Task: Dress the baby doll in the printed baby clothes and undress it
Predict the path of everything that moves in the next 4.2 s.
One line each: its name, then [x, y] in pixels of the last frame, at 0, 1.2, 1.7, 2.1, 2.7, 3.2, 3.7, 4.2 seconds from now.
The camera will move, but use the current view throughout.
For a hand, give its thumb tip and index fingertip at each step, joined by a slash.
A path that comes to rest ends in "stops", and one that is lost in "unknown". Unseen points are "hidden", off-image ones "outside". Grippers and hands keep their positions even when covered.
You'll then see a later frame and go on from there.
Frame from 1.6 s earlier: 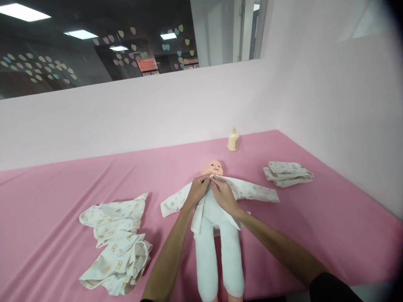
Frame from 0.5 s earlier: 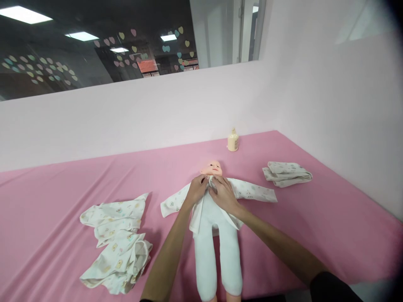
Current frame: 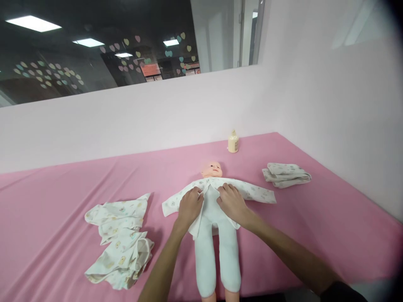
left hand: [200, 195]/[202, 195] [209, 190]/[210, 183] [211, 192]/[212, 184] [211, 194]/[215, 191] [211, 191]/[215, 197] [211, 187]/[213, 192] [212, 187]/[214, 192] [206, 206]/[206, 204]
right hand: [223, 197]/[220, 197] [221, 188]/[220, 193] [217, 187]/[212, 190] [216, 194]/[211, 190] [218, 198]/[210, 191] [220, 198]/[215, 185] [218, 200]/[212, 191] [227, 210]/[221, 204]

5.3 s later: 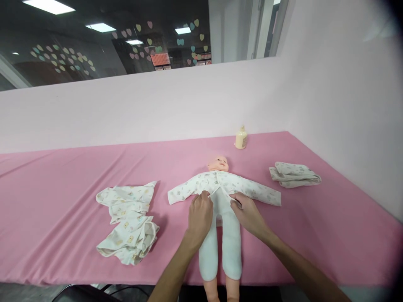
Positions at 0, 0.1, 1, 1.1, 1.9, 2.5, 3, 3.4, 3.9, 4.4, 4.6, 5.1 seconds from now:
left hand: [207, 200]/[210, 198] [206, 198]/[210, 197] [220, 199]/[222, 195] [220, 200]/[223, 196] [220, 199]/[224, 198] [221, 200]/[224, 198] [222, 201]/[223, 197] [221, 201]/[223, 206] [221, 202]/[223, 207] [219, 197]/[223, 205] stops
right hand: [234, 201]/[227, 200] [234, 201]/[227, 198] [230, 199]/[222, 195] [229, 199]/[221, 196] [228, 206]/[221, 194] [229, 203]/[225, 193] [231, 202]/[224, 193] [228, 207]/[223, 195] [228, 210]/[221, 198] stops

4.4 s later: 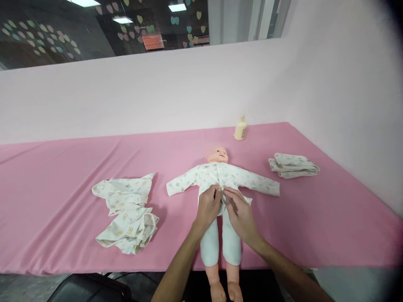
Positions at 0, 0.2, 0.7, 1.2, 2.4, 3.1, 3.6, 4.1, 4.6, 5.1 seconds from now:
printed baby pants: [293, 165] [293, 165] [293, 165] [293, 165] [293, 165] [293, 165] [293, 165] [290, 163] [295, 205] [235, 183]
left hand: [219, 188]/[222, 196] [219, 188]/[221, 195] [219, 187]/[220, 195] [220, 191]/[222, 191] [212, 217]/[215, 208] [187, 229]/[184, 216] [194, 217]/[197, 212] [192, 217]/[192, 214] [260, 237]/[244, 191] [191, 177]/[192, 167]
right hand: [228, 201]/[222, 189] [227, 201]/[223, 186] [227, 203]/[220, 189] [228, 207]/[224, 190] [227, 214]/[216, 209] [269, 211]/[266, 208] [282, 181]/[282, 174] [301, 157]/[297, 161] [278, 149]/[289, 162] [275, 147]/[271, 152]

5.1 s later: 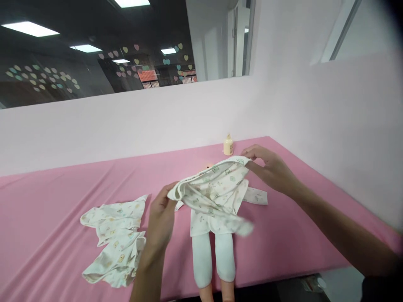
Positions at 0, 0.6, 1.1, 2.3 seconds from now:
printed baby pants: [213, 191] [221, 184] [220, 221] [212, 230]
left hand: [181, 192]/[182, 183] [154, 152]/[160, 146] [213, 190]/[209, 181] [217, 196]/[226, 194]
right hand: [244, 160]/[244, 164] [264, 141]/[265, 152] [242, 195]/[241, 189] [217, 213]/[213, 214]

